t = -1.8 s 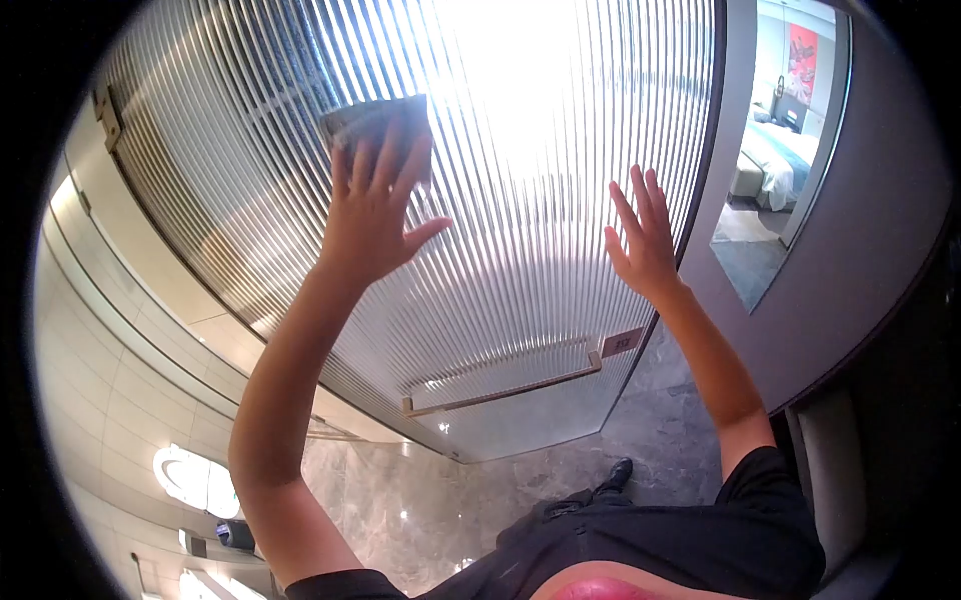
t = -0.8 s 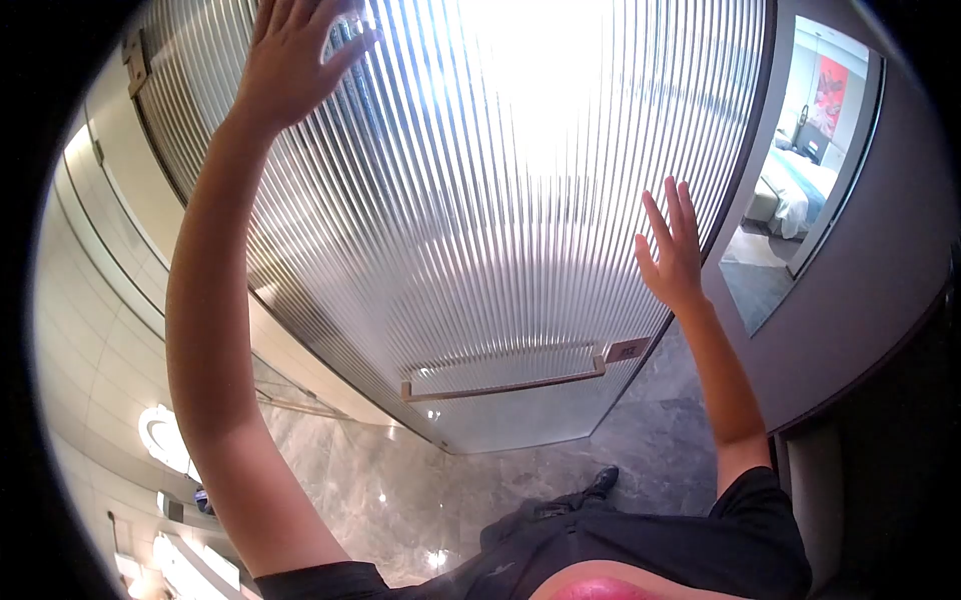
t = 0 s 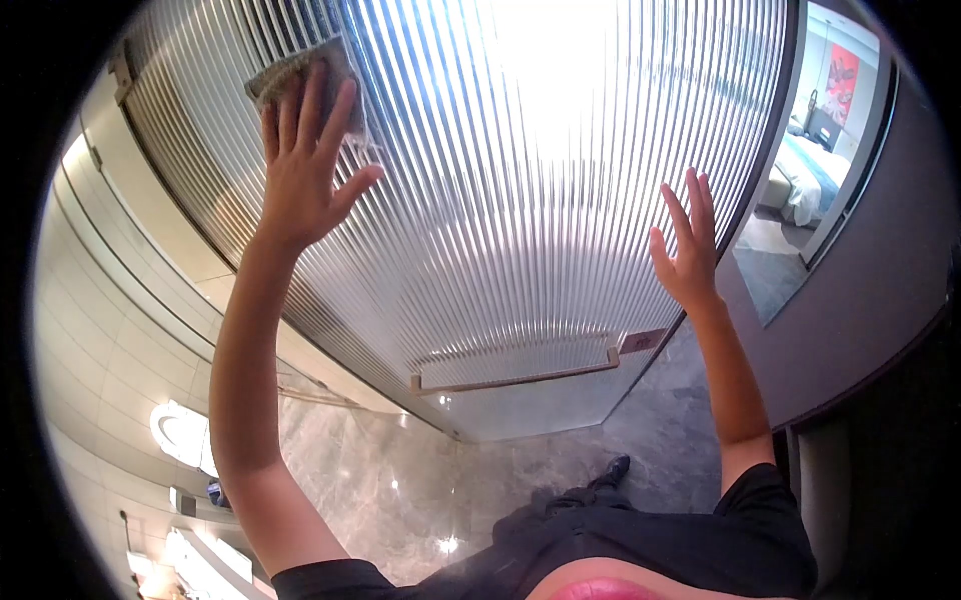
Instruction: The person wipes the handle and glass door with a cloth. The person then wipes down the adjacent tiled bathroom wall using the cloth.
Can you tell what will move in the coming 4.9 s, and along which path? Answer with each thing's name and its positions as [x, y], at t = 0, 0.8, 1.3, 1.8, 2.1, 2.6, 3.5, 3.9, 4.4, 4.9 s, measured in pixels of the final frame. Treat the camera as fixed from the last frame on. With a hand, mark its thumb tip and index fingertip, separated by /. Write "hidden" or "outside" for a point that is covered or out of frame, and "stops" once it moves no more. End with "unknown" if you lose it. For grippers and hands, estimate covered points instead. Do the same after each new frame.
gray-green cleaning cloth: [306, 87] [392, 259] [476, 373] [444, 505] [366, 538] [339, 539] [229, 350] [272, 226] [205, 249] [195, 257]
left hand: [379, 176]/[350, 86] [411, 308]/[423, 271] [470, 383]/[457, 366] [427, 504]/[422, 494] [361, 546]/[354, 539] [326, 543]/[330, 536] [224, 356]/[225, 352] [288, 262]/[282, 232] [226, 266]/[209, 245] [218, 273]/[197, 251]
right hand: [657, 227]/[662, 186] [624, 260]/[627, 220] [507, 383]/[490, 347] [436, 494]/[432, 493] [362, 522]/[362, 523] [326, 525]/[330, 525] [264, 329]/[253, 317] [264, 305]/[252, 288] [276, 285]/[253, 266] [286, 281]/[266, 262]

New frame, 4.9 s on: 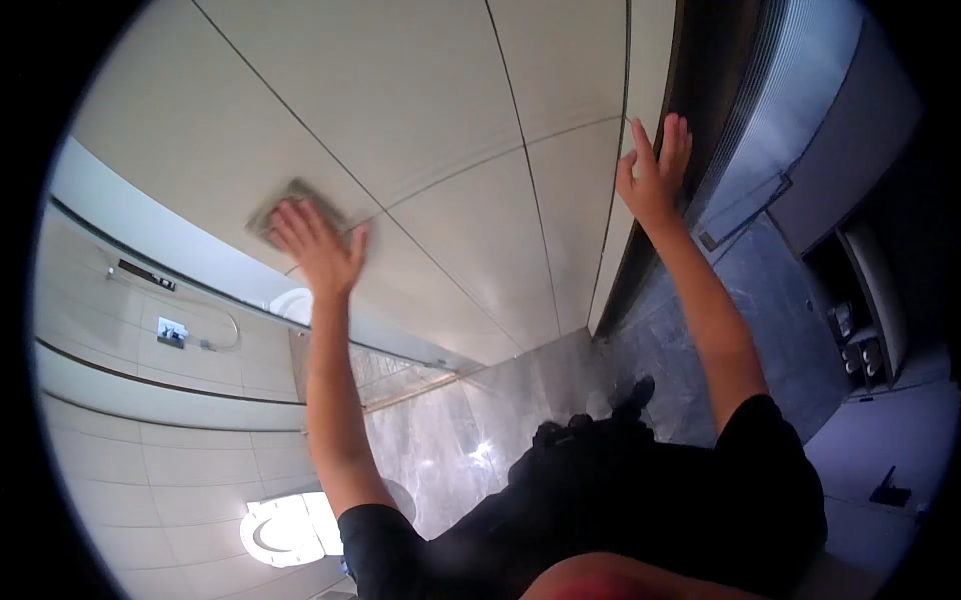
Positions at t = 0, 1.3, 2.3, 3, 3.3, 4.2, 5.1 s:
gray-green cleaning cloth: [296, 214] [197, 220] outside [310, 230] [306, 216] [291, 164] [349, 118]
left hand: [366, 225]/[301, 198] [253, 209]/[179, 215] [599, 16]/outside [382, 248]/[323, 214] [249, 134]/[174, 107] [323, 167]/[289, 96] [382, 176]/[377, 114]
right hand: [634, 152]/[630, 119] [660, 32]/outside [669, 35]/outside [667, 39]/outside stops

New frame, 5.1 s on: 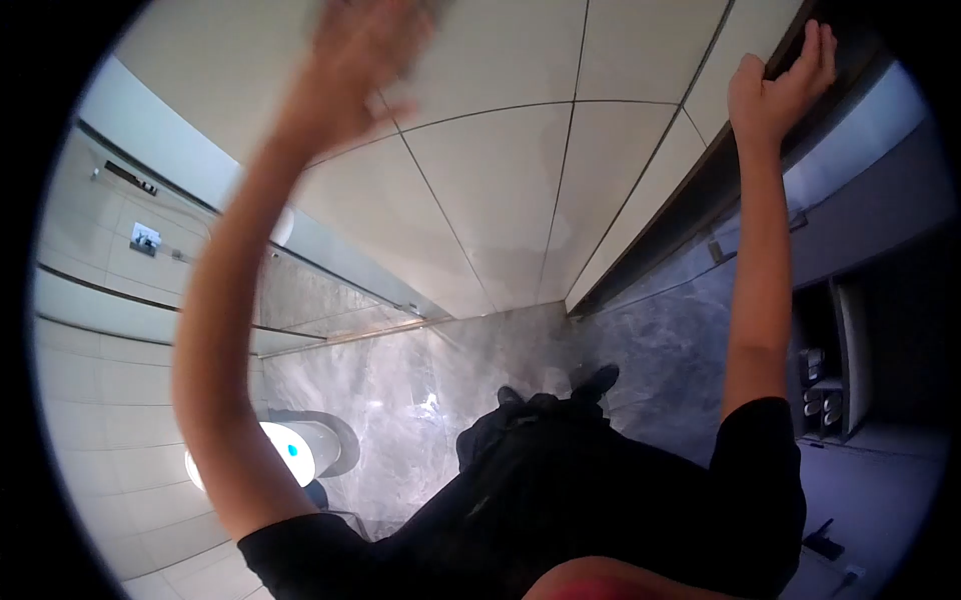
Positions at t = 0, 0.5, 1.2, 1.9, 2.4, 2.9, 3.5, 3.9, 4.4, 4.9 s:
gray-green cleaning cloth: [393, 18] hidden hidden hidden outside [663, 41] [533, 269] [510, 351] [502, 390] [542, 371]
right hand: [759, 46]/[807, 20] [761, 37]/[817, 19] [777, 62]/[813, 22] [774, 63]/[815, 23] [776, 65]/[814, 25] [773, 60]/[814, 22] [707, 153]/[747, 116] [527, 289]/[538, 250] [507, 375]/[502, 357] [546, 351]/[541, 332]

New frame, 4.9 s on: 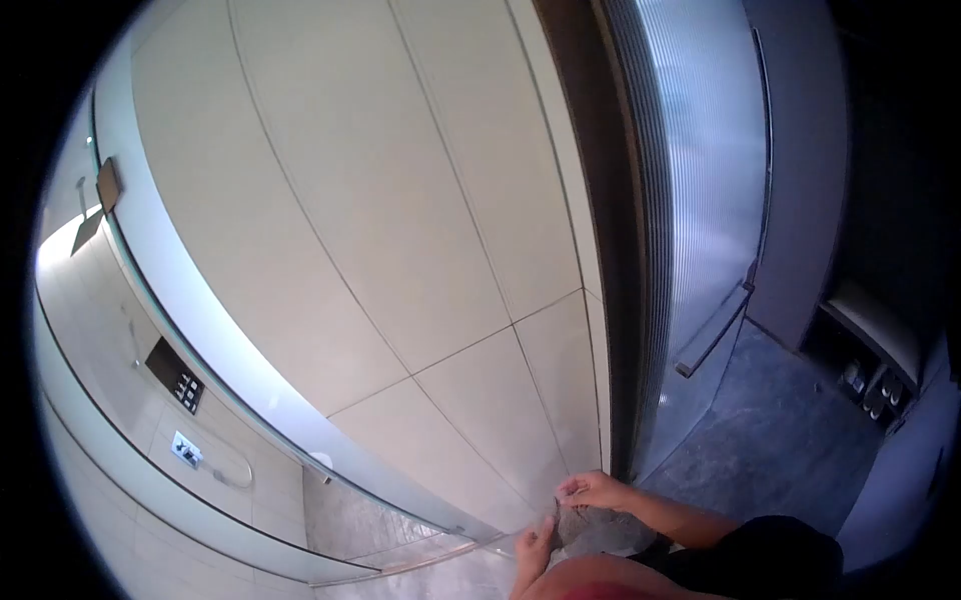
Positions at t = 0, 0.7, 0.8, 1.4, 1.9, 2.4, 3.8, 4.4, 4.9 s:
gray-green cleaning cloth: [568, 519] [574, 397] [572, 338] [514, 88] [374, 96] [194, 235] [281, 359] [200, 298] [257, 294]
left hand: [548, 519]/[553, 521] [490, 432]/[477, 422] [455, 402]/[441, 385] [279, 276]/[256, 246] [306, 327]/[276, 303] [306, 331]/[275, 307] unknown
right hand: [563, 502]/[557, 492] [560, 384]/[564, 386] [559, 333]/[565, 325] [492, 121]/[506, 102] [335, 172]/[350, 103] [211, 300]/[188, 253] [327, 384]/[287, 371] [242, 312]/[207, 284] [300, 327]/[259, 309]

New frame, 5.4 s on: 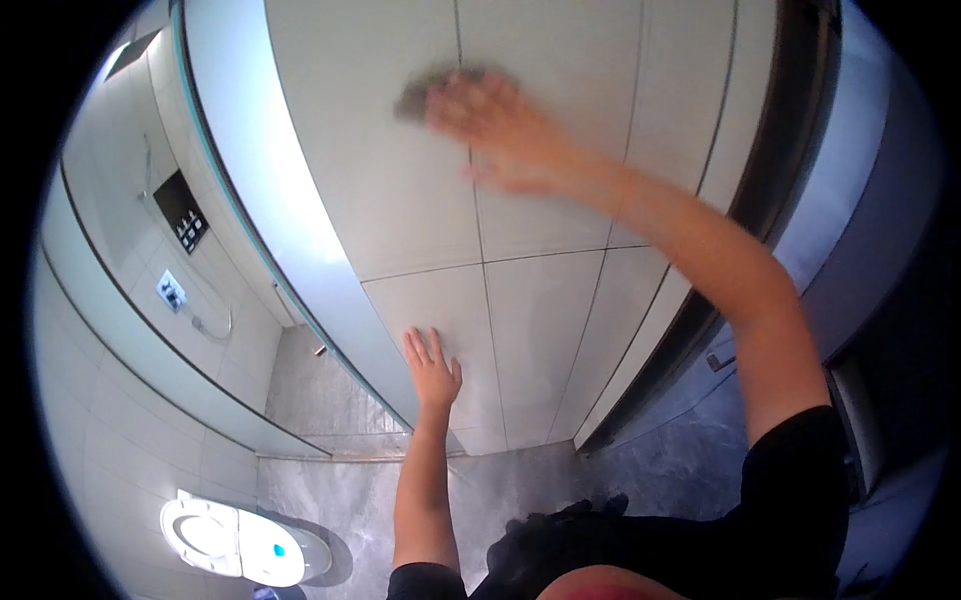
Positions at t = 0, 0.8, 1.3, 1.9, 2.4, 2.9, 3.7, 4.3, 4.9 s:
gray-green cleaning cloth: [447, 91] [498, 0] [518, 74] [610, 161] outside [714, 26] [474, 277] [431, 288] [389, 300]
left hand: [452, 363]/[431, 332] [499, 308]/[501, 270] [508, 299]/[498, 268] [515, 300]/[497, 267] [508, 303]/[497, 269] [519, 307]/[499, 267] [428, 340]/[419, 300] [411, 367]/[394, 329] [448, 408]/[428, 378]
right hand: [468, 168]/[434, 118] [481, 81]/[472, 17] [500, 148]/[493, 90] [569, 214]/[586, 162] [609, 16]/outside [667, 29]/outside [455, 332]/[454, 287] [385, 259]/[360, 218] [417, 325]/[397, 315]

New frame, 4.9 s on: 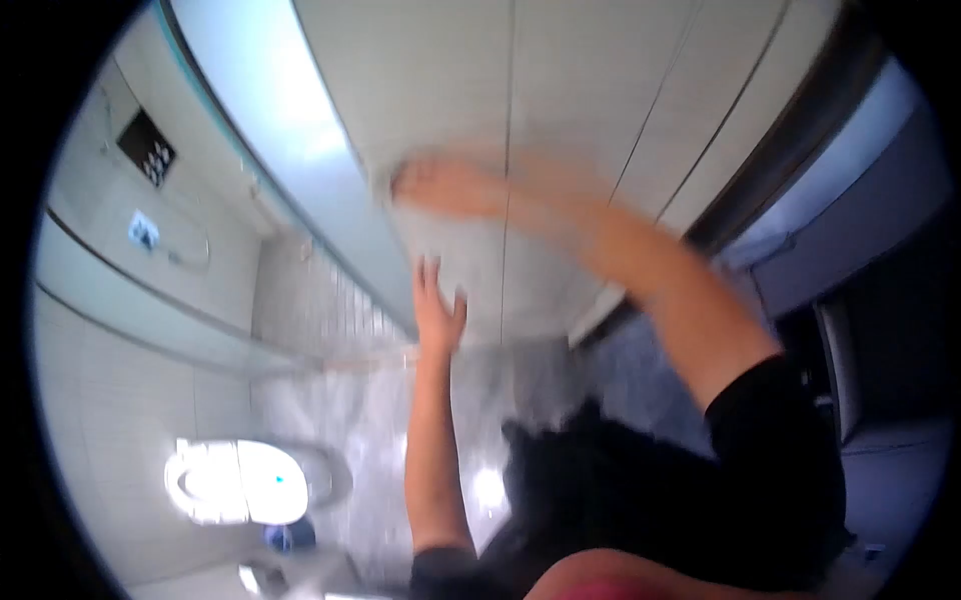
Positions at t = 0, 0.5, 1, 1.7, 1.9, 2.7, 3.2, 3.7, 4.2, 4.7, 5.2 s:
gray-green cleaning cloth: [393, 181] [554, 359] [639, 393] [680, 382] [687, 373] [706, 394] [735, 398] [744, 402] [734, 398] [717, 400] [713, 404]
left hand: [459, 301]/[436, 268] [573, 366]/[540, 343] [634, 385]/[617, 389] [669, 373]/[664, 378] [676, 358]/[670, 361] [691, 377]/[686, 373] [743, 394]/[737, 384] [741, 398]/[744, 388] [727, 390]/[727, 380] [714, 395]/[718, 378] [699, 400]/[692, 390]
right hand: [425, 208]/[402, 198] [562, 351]/[555, 347] [648, 374]/[641, 370] [687, 365]/[679, 352] [698, 353]/[690, 342] [720, 378]/[713, 372] [739, 383]/[732, 369] [746, 393]/[744, 378] [742, 381]/[735, 370] [729, 385]/[718, 375] [729, 385]/[722, 374]

